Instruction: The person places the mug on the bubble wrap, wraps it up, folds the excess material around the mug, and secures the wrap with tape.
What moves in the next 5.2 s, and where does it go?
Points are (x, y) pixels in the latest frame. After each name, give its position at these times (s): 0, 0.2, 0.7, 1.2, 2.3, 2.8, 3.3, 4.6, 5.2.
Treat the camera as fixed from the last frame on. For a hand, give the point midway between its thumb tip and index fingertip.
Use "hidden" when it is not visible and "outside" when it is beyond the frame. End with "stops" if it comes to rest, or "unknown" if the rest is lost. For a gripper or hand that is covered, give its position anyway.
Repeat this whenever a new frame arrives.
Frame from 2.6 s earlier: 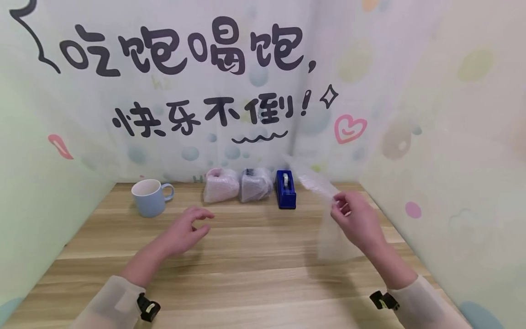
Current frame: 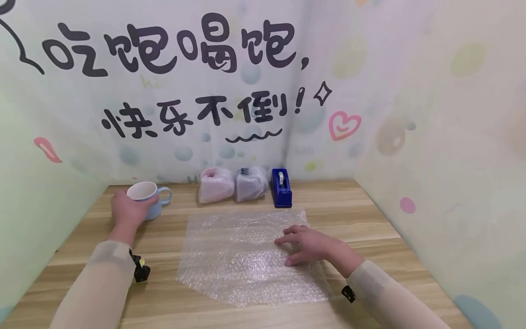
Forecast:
light blue mug: (146, 200) (167, 195) (247, 221) (257, 225) (256, 227) (256, 227) (255, 227) (255, 232) (255, 232)
clear bubble wrap sheet: (248, 258) (248, 258) (248, 258) (248, 258) (254, 258) (254, 260) (254, 260) (257, 261) (261, 261)
left hand: (145, 194) (168, 190) (244, 214) (255, 221) (257, 224) (257, 224) (257, 223) (238, 211) (251, 224)
right hand: (280, 252) (280, 253) (280, 253) (281, 253) (297, 216) (269, 212) (263, 222) stops

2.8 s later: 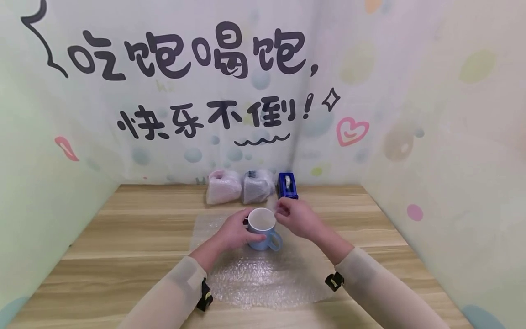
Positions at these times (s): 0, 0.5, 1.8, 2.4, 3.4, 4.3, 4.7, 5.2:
clear bubble wrap sheet: (260, 260) (260, 261) (263, 262) (267, 262) (270, 263) (277, 253) (262, 240) (259, 240)
left hand: (263, 226) (263, 225) (246, 212) (258, 226) (255, 234) (254, 236) (256, 231) (250, 228)
right hand: (275, 214) (270, 224) (270, 227) (270, 226) (267, 225) (262, 297) (253, 235) (253, 218)

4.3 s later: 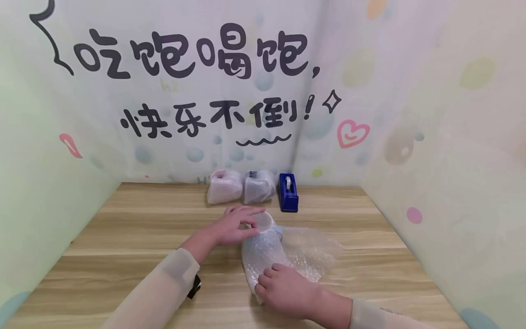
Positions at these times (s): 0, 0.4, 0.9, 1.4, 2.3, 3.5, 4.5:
clear bubble wrap sheet: (278, 251) (263, 238) (261, 239) (259, 236) (265, 234) (262, 245) (261, 230)
left hand: (255, 234) (258, 230) (252, 226) (253, 216) (258, 233) (258, 227) (255, 221)
right hand: (263, 295) (255, 233) (255, 217) (262, 232) (270, 224) (259, 244) (262, 221)

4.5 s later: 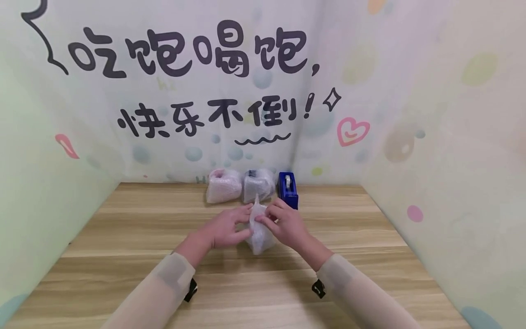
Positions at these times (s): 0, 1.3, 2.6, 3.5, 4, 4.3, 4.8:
right hand: (262, 221) (260, 229) (288, 194) (292, 195) (291, 194) (291, 193) (292, 189)

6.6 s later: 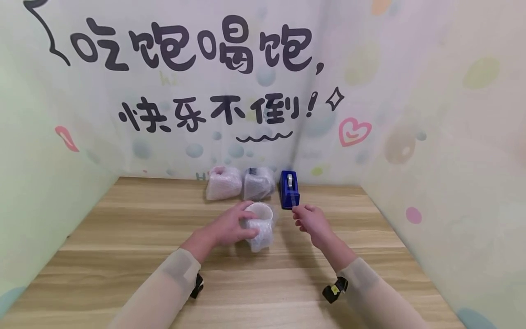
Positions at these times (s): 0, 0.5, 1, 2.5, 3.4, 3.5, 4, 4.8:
strip of clear tape: (293, 200) (293, 213) (292, 215) (291, 201) (262, 207) (263, 206) (261, 207) (258, 210)
left hand: (257, 225) (257, 225) (258, 225) (256, 225) (255, 212) (256, 215) (262, 223) (262, 225)
right hand: (292, 210) (293, 234) (294, 222) (288, 195) (260, 192) (259, 191) (258, 192) (257, 199)

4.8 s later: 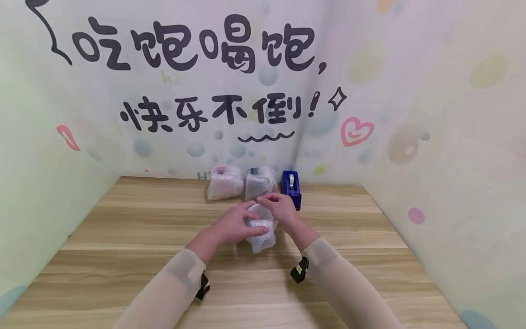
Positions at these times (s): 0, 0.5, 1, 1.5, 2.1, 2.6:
left hand: (263, 225) (264, 225) (263, 227) (263, 223) (247, 206) unknown
right hand: (259, 199) (258, 204) (258, 205) (262, 200) (264, 238) unknown

